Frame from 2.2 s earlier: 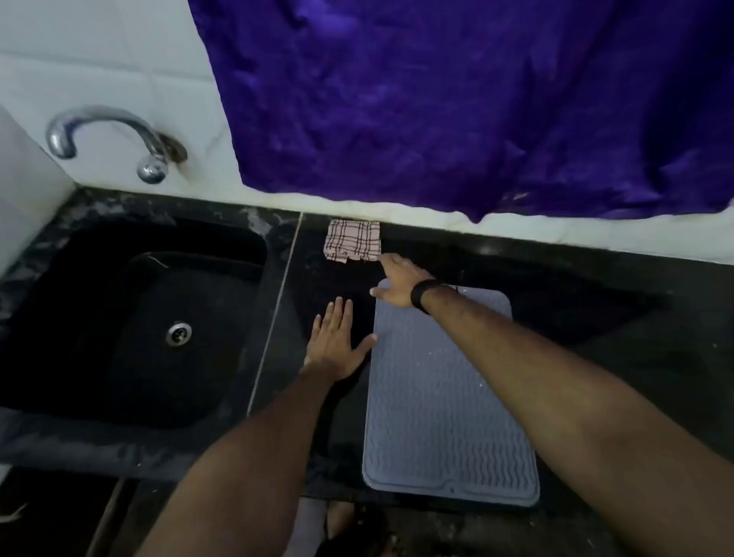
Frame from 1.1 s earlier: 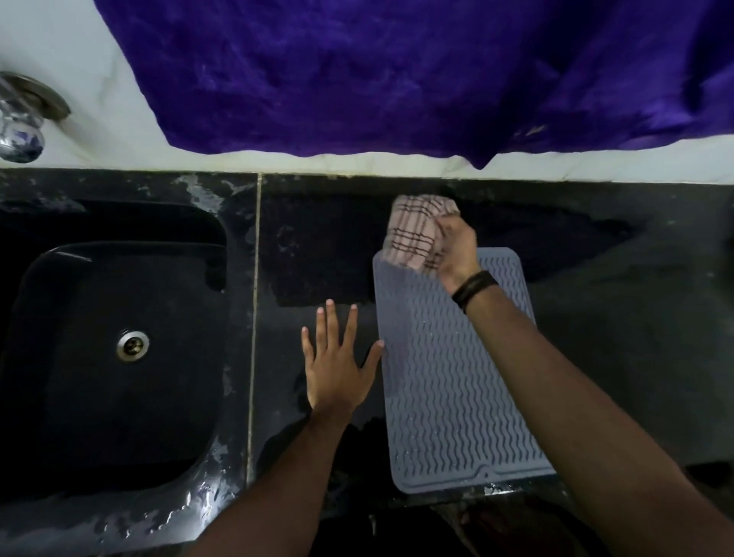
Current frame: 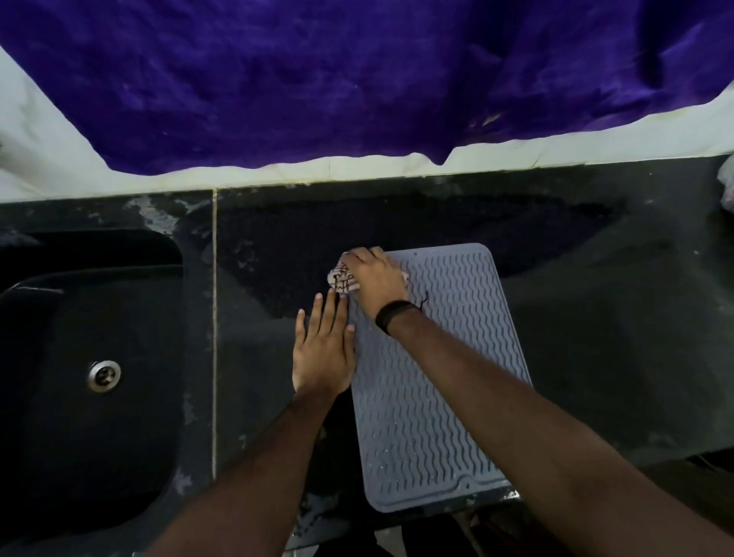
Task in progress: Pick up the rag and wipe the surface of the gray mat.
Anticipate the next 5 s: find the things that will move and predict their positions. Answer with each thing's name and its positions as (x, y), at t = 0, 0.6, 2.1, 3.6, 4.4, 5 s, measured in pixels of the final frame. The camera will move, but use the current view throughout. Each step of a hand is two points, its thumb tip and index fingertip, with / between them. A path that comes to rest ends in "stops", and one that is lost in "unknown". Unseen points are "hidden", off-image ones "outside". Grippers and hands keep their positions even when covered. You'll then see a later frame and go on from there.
pink checkered rag: (349, 278) (366, 270) (351, 275) (372, 278) (358, 276) (465, 248)
right hand: (360, 277)/(346, 255) (376, 277)/(372, 256) (361, 281)/(358, 260) (382, 281)/(374, 262) (369, 274)/(363, 259) (463, 260)/(471, 250)

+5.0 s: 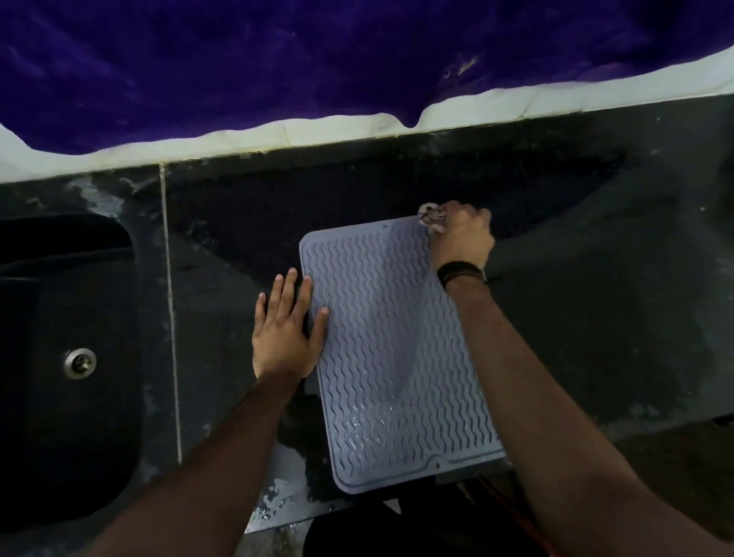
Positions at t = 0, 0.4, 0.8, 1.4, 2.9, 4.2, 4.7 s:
pink checkered rag: (436, 218) (387, 240) (437, 219) (459, 214) (459, 226) (291, 271) (312, 287)
right hand: (437, 232)/(447, 219) (398, 242)/(389, 223) (440, 232)/(449, 220) (461, 226)/(474, 215) (466, 227)/(462, 211) (311, 274)/(301, 252) (327, 277)/(312, 248)

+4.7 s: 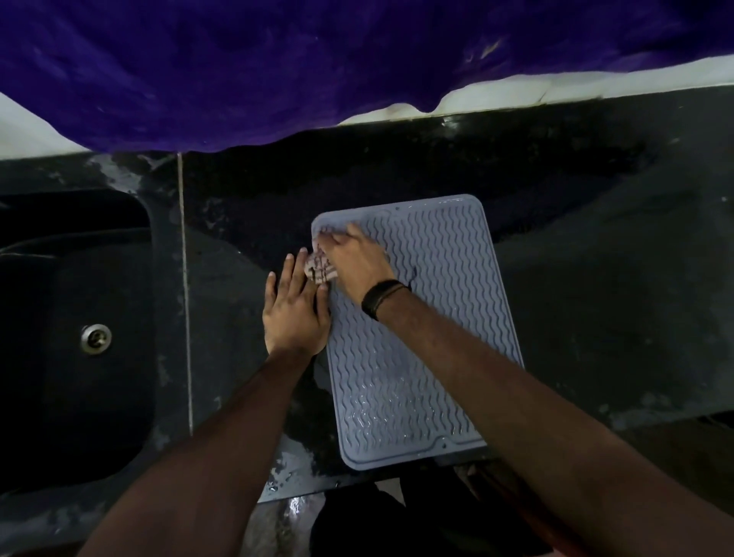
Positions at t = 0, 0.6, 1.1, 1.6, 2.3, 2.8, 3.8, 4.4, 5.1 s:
pink checkered rag: (323, 265) (328, 264) (319, 259) (347, 310) (363, 417) (354, 370) (368, 485) (352, 443) (370, 408)
left hand: (319, 286)/(313, 261) (318, 286)/(311, 258) (316, 285)/(312, 258) (317, 286)/(312, 255) (318, 284)/(313, 255) (336, 291)/(315, 257) stops
right hand: (338, 256)/(324, 227) (343, 258)/(326, 230) (333, 249)/(323, 234) (362, 313)/(345, 288) (372, 427)/(355, 393) (372, 395)/(358, 354) (390, 495)/(364, 451) (365, 452)/(349, 416) (388, 423)/(371, 386)

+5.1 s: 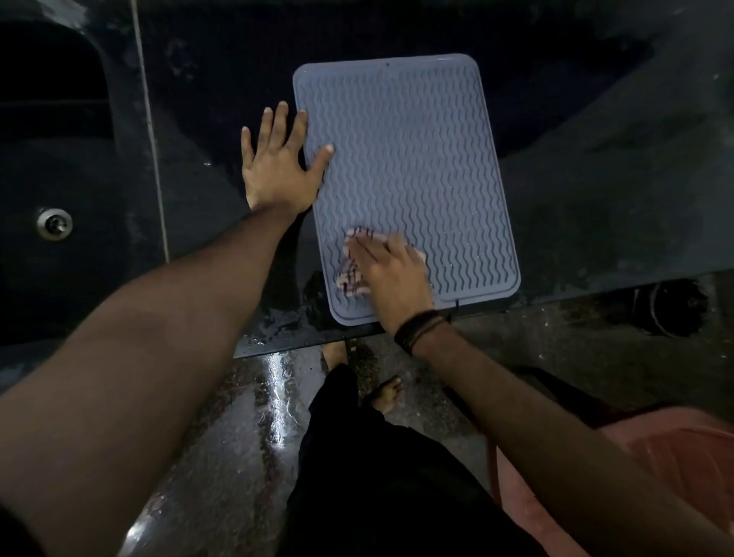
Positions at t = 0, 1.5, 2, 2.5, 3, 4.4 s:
pink checkered rag: (359, 264) (327, 184) (343, 220) (343, 240) (313, 118) (271, 91)
left hand: (327, 147)/(296, 114) (299, 139)/(290, 109) (299, 140)/(291, 111) (299, 140)/(289, 109) (300, 141)/(291, 113) (305, 151)/(291, 124)
right hand: (377, 278)/(360, 243) (345, 195)/(337, 156) (360, 240)/(348, 197) (353, 258)/(338, 218) (331, 116)/(320, 92) (283, 84)/(283, 77)

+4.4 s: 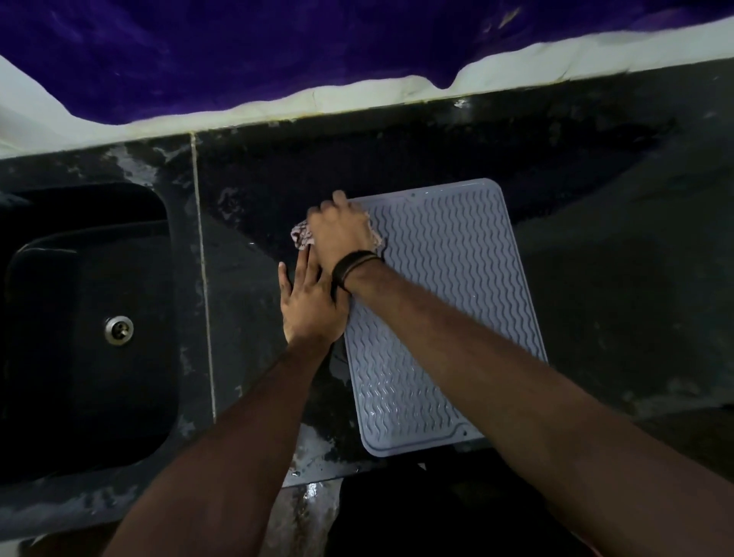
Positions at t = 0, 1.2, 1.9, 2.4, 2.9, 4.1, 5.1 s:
pink checkered rag: (307, 234) (349, 219) (360, 269) (380, 369) (352, 312) (404, 479) (392, 355)
left hand: (337, 278)/(325, 251) (340, 273)/(330, 243) (338, 275)/(330, 244) (337, 272)/(329, 245) (336, 271)/(329, 243) (352, 277)/(330, 244) (358, 279)/(331, 245)
right hand: (318, 230)/(318, 219) (372, 227)/(360, 193) (379, 275)/(369, 250) (392, 390)/(378, 343) (364, 326)/(363, 291) (424, 486)/(402, 446) (406, 377)/(399, 331)

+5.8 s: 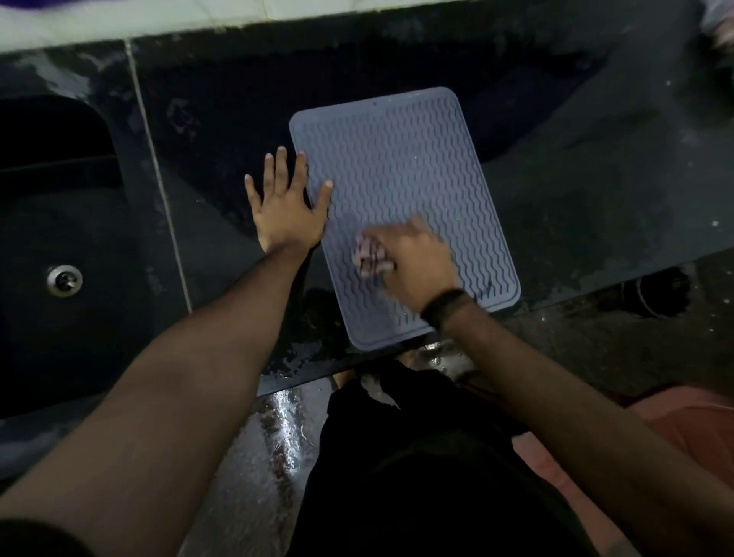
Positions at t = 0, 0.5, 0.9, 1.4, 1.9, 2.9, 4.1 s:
pink checkered rag: (372, 256) (372, 276) (324, 146) (353, 230) (351, 132) (367, 227) (374, 249)
right hand: (388, 266)/(374, 238) (385, 286)/(366, 244) (344, 148)/(331, 121) (361, 234)/(347, 210) (363, 122)/(347, 111) (380, 245)/(369, 213) (385, 270)/(380, 229)

